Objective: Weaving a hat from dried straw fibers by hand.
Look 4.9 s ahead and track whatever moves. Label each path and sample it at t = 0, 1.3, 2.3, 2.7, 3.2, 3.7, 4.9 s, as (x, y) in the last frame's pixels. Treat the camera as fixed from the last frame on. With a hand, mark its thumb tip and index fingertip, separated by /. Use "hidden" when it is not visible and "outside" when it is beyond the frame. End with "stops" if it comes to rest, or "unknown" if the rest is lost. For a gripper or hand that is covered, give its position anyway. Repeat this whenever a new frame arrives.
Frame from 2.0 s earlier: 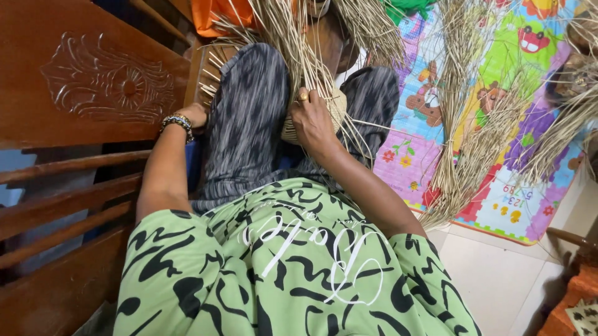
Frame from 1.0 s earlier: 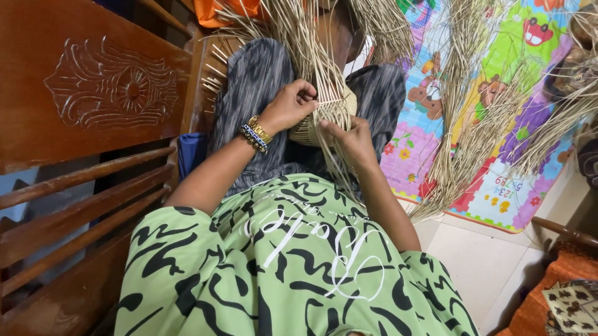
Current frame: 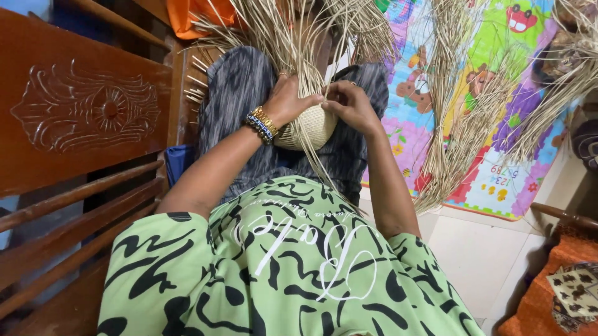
left hand: (322, 98)/(300, 88) (302, 110)/(301, 85) (301, 104)/(303, 99) (303, 102)/(305, 98) (303, 101)/(307, 97) (308, 101)/(310, 97) (313, 102)/(314, 99)
right hand: (320, 109)/(323, 97) (305, 101)/(313, 57) (305, 104)/(312, 97) (315, 101)/(324, 86) (314, 109)/(322, 94) (316, 106)/(324, 88) (315, 91)/(316, 86)

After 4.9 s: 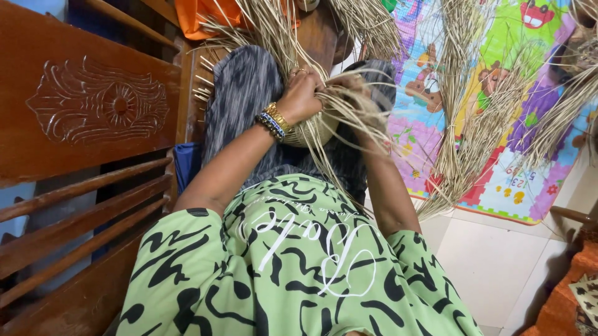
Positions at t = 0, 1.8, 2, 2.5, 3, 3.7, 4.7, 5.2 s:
left hand: (323, 100)/(323, 97) (328, 92)/(319, 83) (325, 64)/(314, 66) (357, 100)/(350, 96) (345, 153)/(344, 116) (341, 164)/(333, 138) (307, 85)/(317, 83) (305, 56)/(302, 67)
right hand: (325, 90)/(326, 85) (418, 226)/(404, 215) (394, 212)/(383, 202) (446, 153)/(441, 150) (374, 17)/(342, 18) (342, 106)/(328, 94) (335, 91)/(336, 93) (335, 91)/(337, 93)

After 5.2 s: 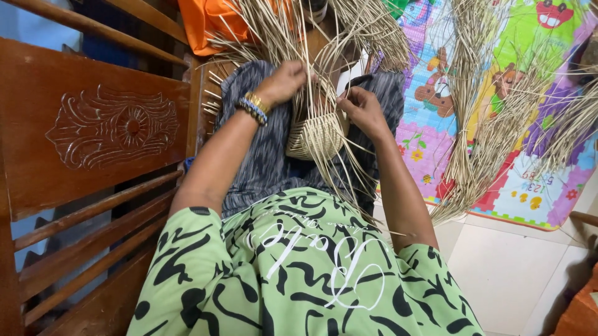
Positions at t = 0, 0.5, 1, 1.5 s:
right hand: (338, 100)/(340, 103) (339, 96)/(343, 103) (322, 91)/(322, 98) (327, 125)/(340, 107)

